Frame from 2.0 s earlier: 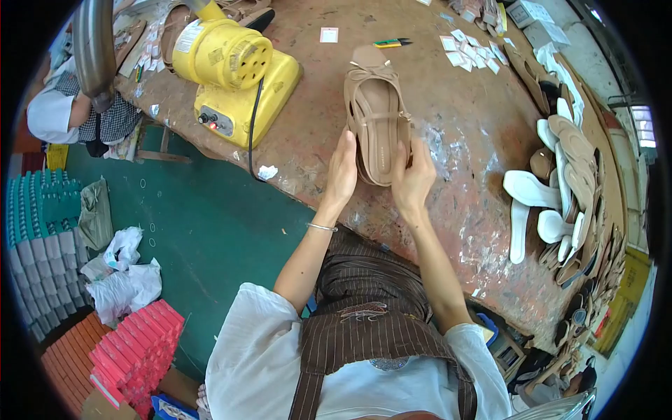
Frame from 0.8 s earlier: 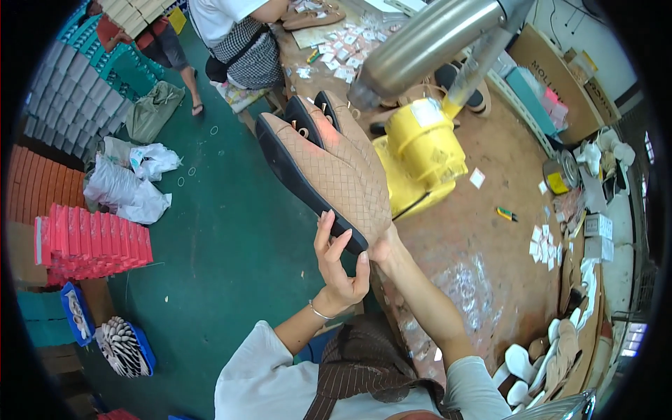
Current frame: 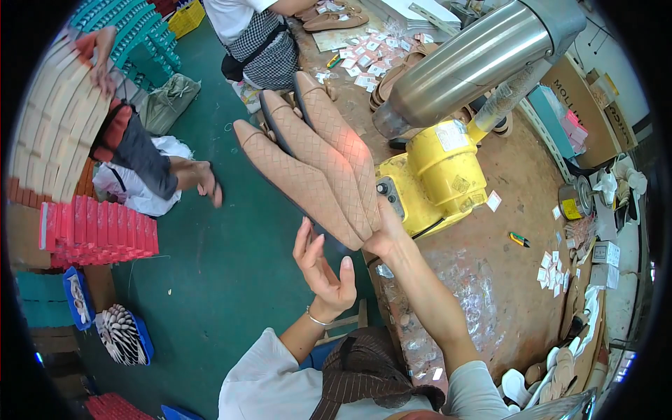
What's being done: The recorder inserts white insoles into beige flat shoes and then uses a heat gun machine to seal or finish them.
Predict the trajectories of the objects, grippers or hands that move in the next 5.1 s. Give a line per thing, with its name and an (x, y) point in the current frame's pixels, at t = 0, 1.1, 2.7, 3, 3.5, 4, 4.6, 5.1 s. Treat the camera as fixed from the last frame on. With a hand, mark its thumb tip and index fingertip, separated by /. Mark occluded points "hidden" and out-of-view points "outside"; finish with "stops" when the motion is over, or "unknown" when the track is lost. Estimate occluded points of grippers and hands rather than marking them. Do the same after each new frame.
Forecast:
stack of beige flat shoes: (313, 163) (333, 173) hidden hidden hidden hidden hidden hidden
bunch of tan and white insoles: (546, 378) (546, 378) (546, 378) (535, 393) (530, 393) (499, 418) outside outside
left hand: (346, 259)/(317, 233) (307, 202)/(338, 188) (565, 212)/(560, 201) (571, 345)/(570, 328) (554, 362)/(552, 355) (492, 395)/(500, 379) (516, 384)/(515, 381) (555, 351)/(562, 331)
right hand: (355, 193)/(332, 189) (466, 324)/(465, 317) outside outside outside/(510, 418) outside outside (490, 404)/(496, 408)

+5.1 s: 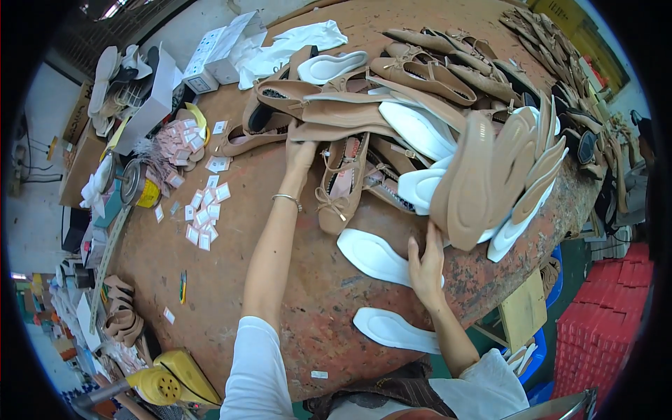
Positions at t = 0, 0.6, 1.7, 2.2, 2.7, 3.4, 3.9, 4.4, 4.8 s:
white insole with tan top: (396, 331) (396, 331) (396, 331) (396, 331) (396, 331) (403, 344) (422, 335) (358, 380) (309, 372)
beige flat shoe with bow: (342, 181) (342, 181) (301, 290) (298, 323) (298, 323) (301, 327) (298, 367) (301, 364) (295, 366)
beige flat shoe with bow: (386, 187) (386, 187) (353, 280) (330, 290) stops
beige flat shoe with bow: hidden hidden (358, 103) (354, 105) (308, 219) (291, 259) stops
beige flat shoe with bow: hidden hidden (260, 107) (260, 107) (210, 204) (216, 269) stops
beige flat shoe with bow: (287, 98) (299, 92) (255, 182) (250, 214) hidden hidden hidden hidden hidden
beige flat shoe with bow: (397, 157) (397, 157) (363, 244) (340, 266) stops
white insole: (332, 67) (332, 67) (332, 67) (332, 67) (299, 176) (284, 226) hidden hidden hidden
pair of tan insoles: (341, 118) (342, 111) (352, 187) (350, 210) stops
left hand: (325, 130)/(301, 119) (318, 112)/(285, 99) (265, 205)/(267, 188) (290, 137)/(279, 98) (264, 230)/(256, 204) (300, 353)/(298, 353) (288, 386)/(279, 377) (268, 371)/(257, 364) (292, 379)/(263, 370)
right hand: (412, 245)/(426, 222) (414, 181)/(443, 165) (392, 273)/(381, 251) (347, 128)/(360, 112) (323, 227)/(320, 208) (420, 347)/(410, 333) (468, 328)/(449, 300) (391, 363)/(374, 336) (331, 368)/(313, 364)

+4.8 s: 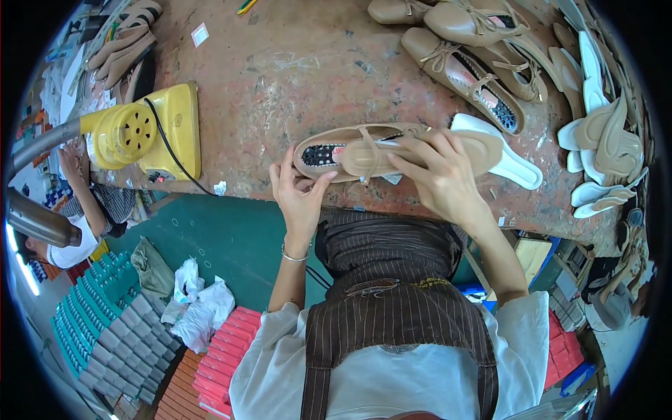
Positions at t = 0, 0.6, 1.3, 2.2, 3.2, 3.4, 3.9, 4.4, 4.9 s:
white insole with tan top: (420, 154) (369, 153) (372, 153) (365, 155) (362, 138) (338, 132) (273, 119) stops
white insole with tan top: (504, 157) (504, 157) (504, 157) (504, 157) (504, 157) (504, 157) (494, 164) (540, 243) (536, 184)
beige flat shoe with bow: (359, 150) (351, 154) (362, 151) (361, 121) (359, 119) (363, 117) (270, 109) stops
beige flat shoe with bow: (464, 80) (464, 80) (464, 80) (464, 80) (464, 80) (464, 80) (464, 80) (428, 131) (408, 147)
left hand: (331, 172)/(295, 144) (324, 162)/(303, 145) (303, 144)/(307, 149) (398, 207)/(394, 177) (393, 204)/(390, 186) (396, 201)/(389, 179) (349, 134)/(330, 111) (408, 137)/(408, 126) (360, 137)/(366, 125)
right hand: (416, 173)/(401, 154) (364, 170)/(351, 159) (377, 179)/(357, 161) (363, 187)/(358, 167) (355, 124)/(353, 102) (357, 111)/(359, 107) (495, 187)/(507, 168) (547, 262)/(539, 237) (536, 196)/(517, 163)

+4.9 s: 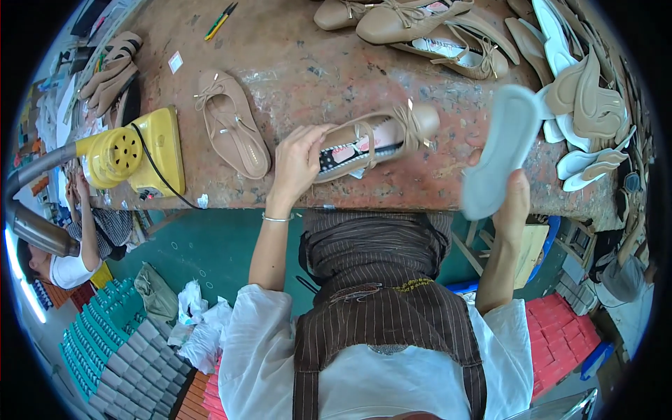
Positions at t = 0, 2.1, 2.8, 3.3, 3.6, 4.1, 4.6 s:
white insole with tan top: (502, 152) (387, 140) (392, 143) (389, 143) (382, 120) (283, 119) (202, 129)
white insole with tan top: hidden hidden hidden hidden (568, 81) (565, 87) (559, 120)
beige flat shoe with bow: (370, 142) (387, 138) (390, 124) (387, 123) (377, 110) (225, 115) (201, 121)
left hand: (322, 138)/(327, 126) (372, 195)/(363, 203) (402, 209)/(406, 184) (404, 206)/(404, 186) (401, 178)/(387, 152) (250, 145)/(244, 143) (242, 157)/(236, 162)
right hand: (505, 165)/(481, 137) (391, 95)/(395, 79) (389, 125)/(384, 102) (378, 135)/(378, 103) (389, 146)/(381, 138) (573, 78)/(594, 86) (565, 134)/(556, 107)

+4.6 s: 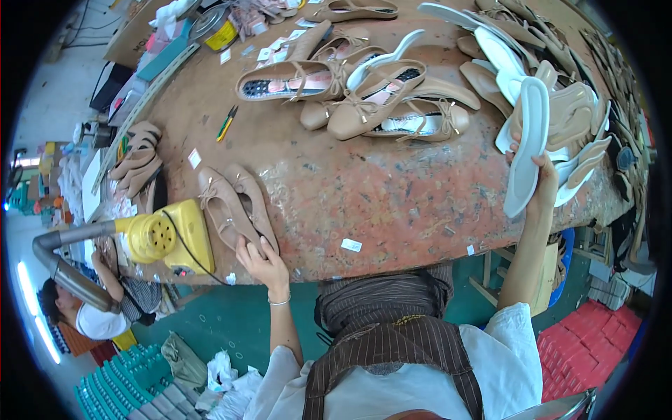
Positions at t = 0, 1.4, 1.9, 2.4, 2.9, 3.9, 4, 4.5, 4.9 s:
white insole with tan top: (526, 147) (490, 214) (443, 237) (367, 234) (362, 234) (358, 215) (356, 234) (361, 213) (364, 211)
beige flat shoe with bow: (376, 100) (384, 127) (349, 232) (352, 233) (349, 234) (360, 214) (352, 205) (362, 202) (365, 202)
left hand: (262, 240)/(257, 244) (381, 183)/(404, 167) (382, 264)/(385, 250) (320, 234)/(306, 215) (322, 226)/(313, 218) (360, 265)/(349, 273) (382, 276)/(374, 270) (396, 273)/(387, 245) (394, 274)/(391, 248)
right hand: (535, 157)/(524, 133) (507, 212)/(478, 201) (445, 253)/(436, 234) (365, 249)/(356, 240) (358, 248)/(350, 238) (364, 189)/(363, 177) (362, 239)/(358, 225) (370, 215)/(362, 198) (374, 242)/(366, 215)

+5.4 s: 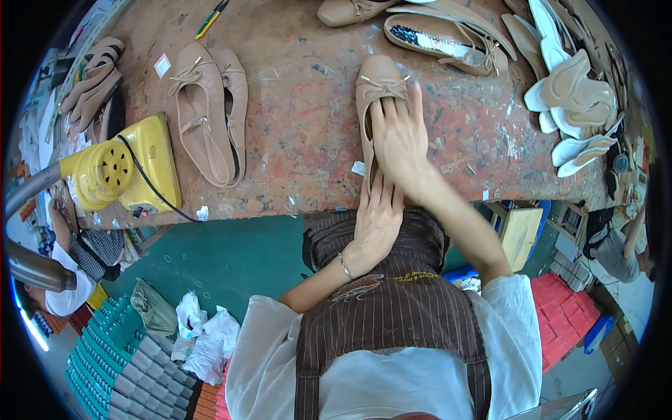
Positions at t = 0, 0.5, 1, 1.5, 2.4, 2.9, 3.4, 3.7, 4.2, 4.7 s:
white insole with tan top: (202, 128) (202, 128) (202, 128) (243, 123) hidden hidden hidden hidden hidden hidden
white insole with tan top: (382, 136) (381, 134) (385, 148) (330, 110) hidden hidden hidden hidden (155, 272) hidden
beige flat shoe with bow: (234, 111) (234, 111) (234, 111) (256, 125) (278, 114) (156, 258) (118, 252) (124, 263) (139, 243) (129, 245)
beige flat shoe with bow: (202, 115) (202, 115) (202, 115) (234, 110) (245, 135) (152, 287) (120, 280) (128, 293) (135, 264) (120, 268)
beige flat shoe with bow: (383, 121) (381, 117) (382, 126) (325, 87) (224, 159) (165, 306) (134, 293) (139, 312) (139, 277) (118, 280)
left hand: (396, 205)/(395, 181) (396, 202)/(395, 172) (341, 181)/(334, 163) (259, 145)/(231, 137) (285, 223)/(215, 211) (214, 322)/(191, 325) (163, 290)/(150, 305) (171, 302)/(159, 318) (173, 280)/(173, 264) (133, 281)/(125, 250)
right hand: (376, 120)/(374, 93) (373, 108)/(374, 99) (383, 126)/(375, 110) (362, 114)/(368, 102) (280, 178)/(277, 158) (193, 293)/(190, 273) (147, 270)/(147, 252) (149, 289)/(144, 273) (183, 280)/(158, 278) (279, 130)/(268, 128)

